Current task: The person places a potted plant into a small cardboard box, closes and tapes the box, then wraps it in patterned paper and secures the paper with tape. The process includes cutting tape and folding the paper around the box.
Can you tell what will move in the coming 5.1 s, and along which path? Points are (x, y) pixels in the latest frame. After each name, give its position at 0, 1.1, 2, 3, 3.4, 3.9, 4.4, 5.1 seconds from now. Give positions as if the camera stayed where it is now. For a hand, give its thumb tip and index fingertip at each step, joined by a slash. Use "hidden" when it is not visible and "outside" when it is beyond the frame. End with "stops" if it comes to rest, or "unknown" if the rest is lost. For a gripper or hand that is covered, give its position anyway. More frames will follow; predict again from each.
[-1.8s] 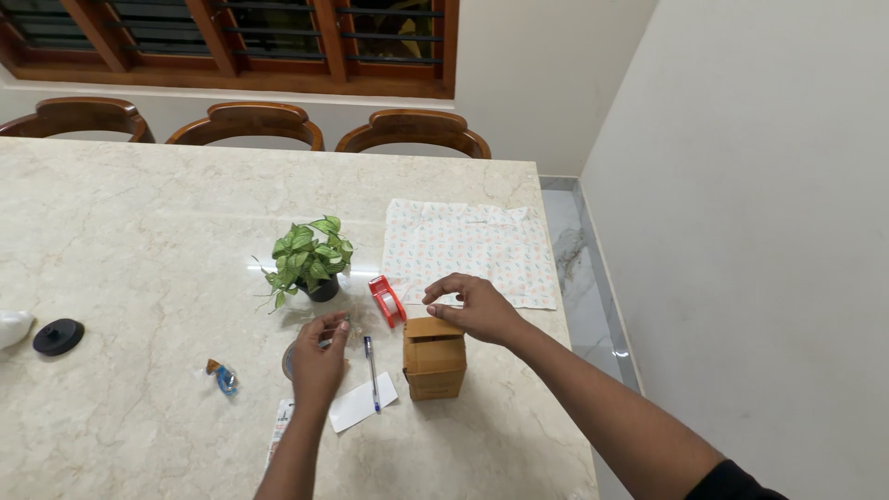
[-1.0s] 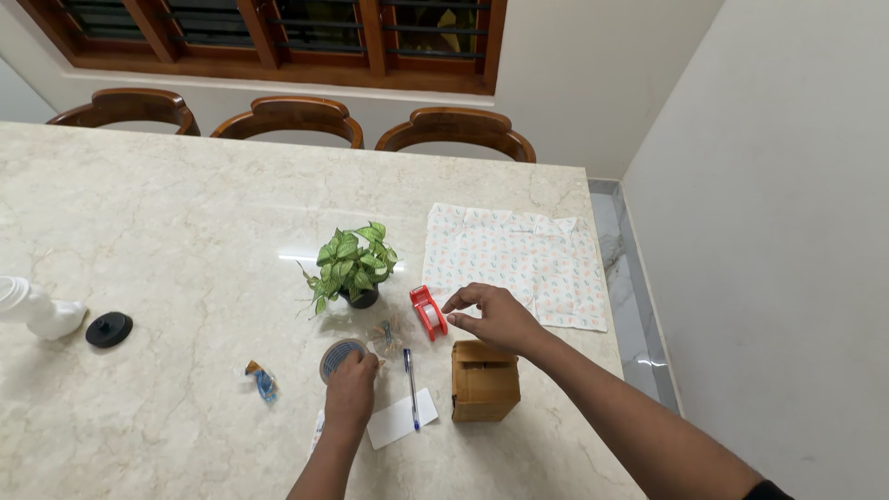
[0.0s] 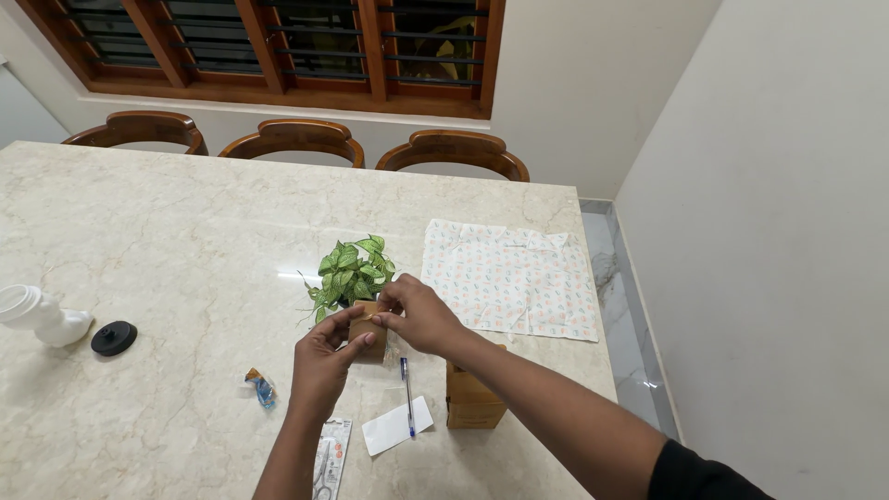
brown packing tape roll: (367, 332) (302, 375) (340, 446) stops
scissors blister card package: (331, 458) (331, 458) (350, 447) (351, 417) (463, 346) (533, 293) (529, 279) (486, 263)
small metal scissors: (324, 475) hidden hidden (351, 416) (452, 349) (509, 306) (500, 302) hidden
left hand: (372, 336)/(363, 307) (336, 385)/(345, 353) (351, 470)/(329, 413) (356, 431)/(359, 428) (430, 348)/(434, 330) (477, 309)/(475, 287) (469, 300)/(456, 269) (463, 297)/(443, 278)
right hand: (375, 320)/(386, 312) (395, 370)/(388, 353) (400, 413)/(387, 398) (401, 436)/(399, 411) (452, 320)/(456, 288) (520, 227)/(510, 221) (503, 202)/(497, 212) (503, 225)/(468, 242)

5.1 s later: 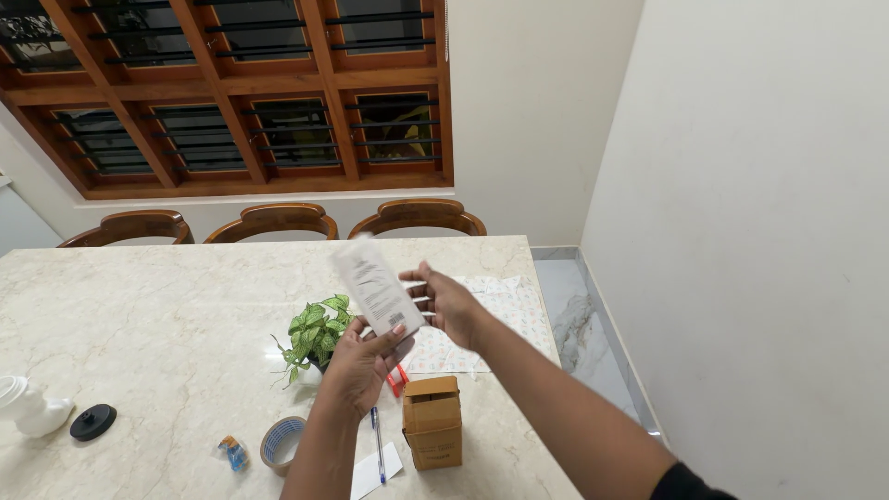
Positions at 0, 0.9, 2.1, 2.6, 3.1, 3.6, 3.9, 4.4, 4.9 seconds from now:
scissors blister card package: (378, 289) (324, 292) (323, 321) (295, 309) (272, 325) (307, 335) (311, 348) (291, 372) (270, 458)
small metal scissors: hidden (384, 333) (377, 337) (374, 338) (402, 330) (385, 336) (375, 366) (363, 380) (341, 408)
left hand: (396, 330)/(383, 317) (354, 306)/(378, 313) (340, 326)/(350, 321) (325, 322)/(336, 316) (317, 336)/(305, 329) (335, 363)/(313, 345) (331, 373)/(333, 371) (329, 403)/(320, 385) (308, 481)/(296, 452)
right hand: (422, 266)/(399, 284) (409, 329)/(413, 321) (376, 345)/(393, 317) (383, 340)/(393, 342) (407, 335)/(416, 336) (387, 347)/(385, 336) (380, 356)/(379, 354) (339, 381)/(344, 374) (327, 409)/(334, 417)

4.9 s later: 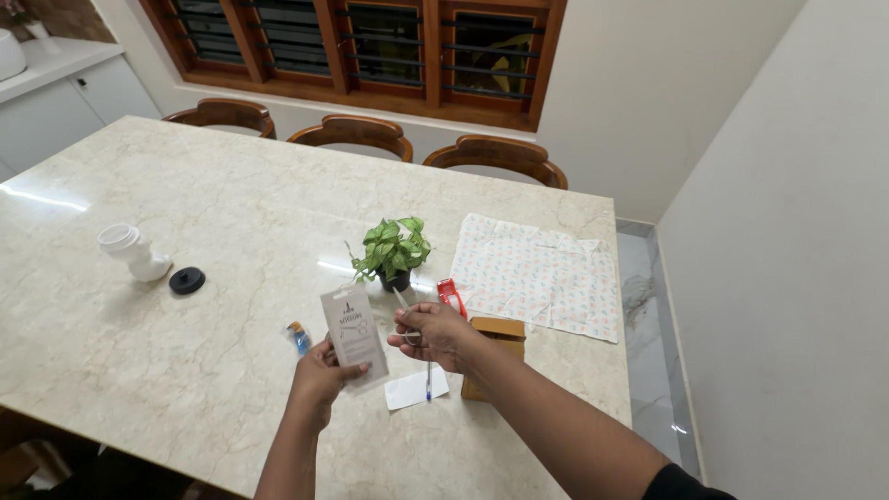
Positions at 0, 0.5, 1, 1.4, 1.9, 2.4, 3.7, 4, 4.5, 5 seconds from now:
brown packing tape roll: (352, 331) (352, 331) (355, 310) (354, 306) (389, 309) (399, 312) (401, 292) (401, 291) (396, 290) (406, 287)
scissors blister card package: (354, 337) (321, 396) (332, 391) stops
small metal scissors: (408, 314) (407, 345) (421, 356) (422, 346) (418, 299) (412, 295) (420, 270) (420, 268) (437, 272) (433, 263)
left hand: (366, 369)/(357, 343) (340, 413)/(312, 410) (373, 346)/(385, 328) (374, 335)/(377, 326) (378, 311)/(374, 306) (377, 298)/(382, 291) (379, 274)/(383, 261) (376, 270)/(385, 257) (378, 262)/(385, 250) (374, 266)/(389, 245)
right hand: (396, 312)/(401, 321) (410, 360)/(400, 351) (416, 371)/(413, 370) (415, 362)/(411, 364) (407, 312)/(399, 317) (405, 292)/(398, 296) (415, 272)/(423, 264) (417, 278)/(427, 269) (450, 289)/(454, 273) (446, 278)/(452, 261)

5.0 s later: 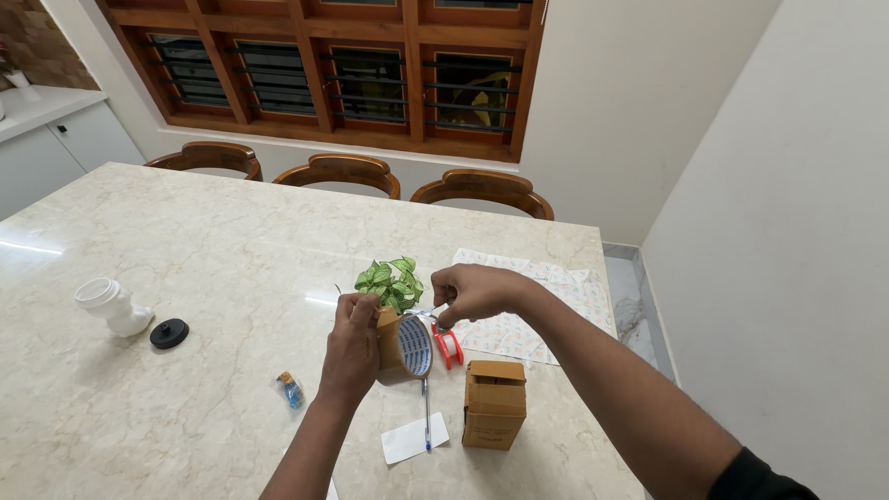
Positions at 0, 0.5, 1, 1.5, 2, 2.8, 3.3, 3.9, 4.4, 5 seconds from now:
brown packing tape roll: (403, 349) (409, 347) (390, 354) (388, 365) (399, 360) (409, 393) (403, 425) (409, 413) stops
small metal scissors: (428, 314) (425, 315) (411, 321) (389, 329) (404, 318) (384, 401) (392, 421) (403, 399) (407, 437) (406, 432)
piece of brown tape: hidden hidden hidden hidden hidden (340, 354) (337, 358) (343, 354) (363, 357) (379, 350)
left hand: (366, 321)/(382, 298) (375, 322)/(391, 296) (358, 320)/(361, 309) (359, 324)/(355, 321) (369, 321)/(363, 321) (336, 353)/(330, 353) (338, 359)/(330, 360) (339, 356)/(336, 357) (359, 359)/(355, 359) (375, 351)/(369, 351)
right hand: (443, 330)/(447, 311) (437, 332)/(438, 314) (403, 336)/(414, 323) (369, 341)/(392, 330) (387, 332)/(406, 325) (384, 413)/(392, 400) (398, 458)/(409, 410) (427, 404)/(422, 399) (432, 442)/(425, 432) (424, 430)/(418, 421)

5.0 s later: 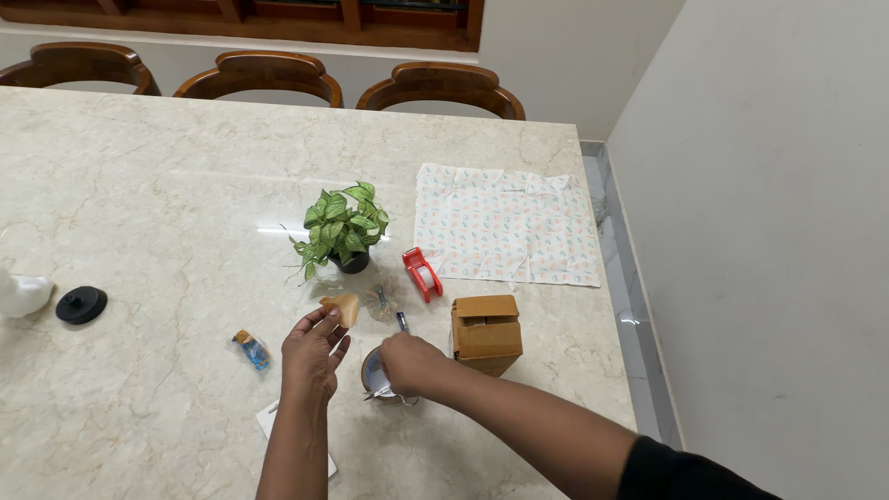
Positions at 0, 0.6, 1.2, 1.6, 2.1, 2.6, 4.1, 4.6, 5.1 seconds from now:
small metal scissors: (385, 393) (405, 394) stops
piece of brown tape: (342, 307) (481, 309) (500, 303) (495, 318) (490, 323) stops
left hand: (337, 310)/(330, 310) (473, 301)/(469, 295) (480, 350)/(475, 308) (479, 344)/(474, 317) (481, 346)/(463, 303) (481, 349)/(464, 302) (481, 355)/(454, 314) stops
right hand: (404, 386)/(397, 377) (480, 299)/(481, 294) (502, 292)/(506, 294) (490, 318)/(500, 310) (487, 325)/(498, 316) (483, 322)/(489, 316) (471, 340)/(506, 277) (465, 316)/(504, 265) (485, 328)/(524, 261)

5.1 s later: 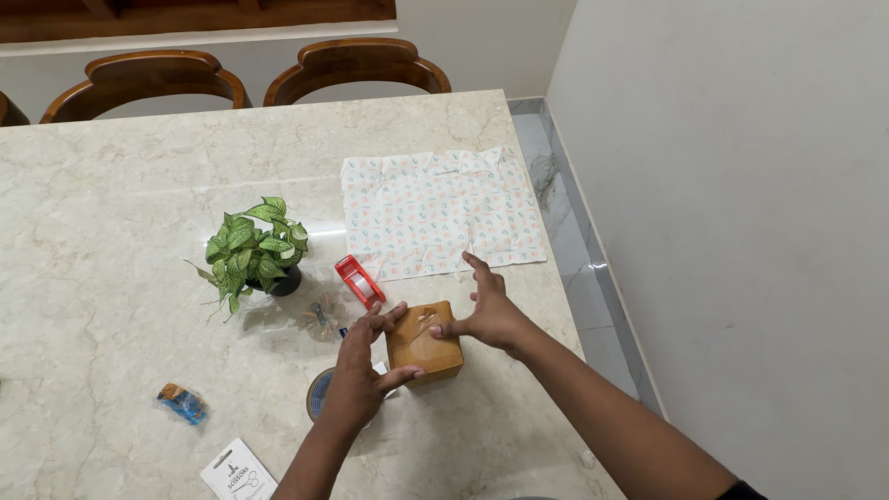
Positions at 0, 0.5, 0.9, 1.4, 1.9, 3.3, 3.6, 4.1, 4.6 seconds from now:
small cardboard box: (424, 343) (424, 343) (425, 347) (407, 333) (385, 313) (442, 340) stops
piece of brown tape: (425, 332) (425, 332) (428, 332) (411, 277) (380, 281) (439, 330) stops
small bundle of twine: (321, 318) (321, 318) (321, 318) (321, 318) (321, 318) (321, 318) (321, 318) (327, 307) (291, 334)
left hand: (425, 374)/(392, 329) (425, 375)/(393, 332) (430, 394)/(388, 312) (403, 327)/(379, 287) (385, 340)/(349, 266) (273, 304)/(272, 289) (294, 316)/(293, 310) (349, 331)/(343, 304) (295, 348)/(307, 338)
right hand: (430, 337)/(466, 254) (411, 324)/(445, 254) (418, 344)/(445, 273) (429, 349)/(433, 275) (406, 361)/(411, 242) (402, 277)/(389, 248) (373, 293)/(367, 274) (382, 306)/(379, 290) (379, 301)/(378, 284)

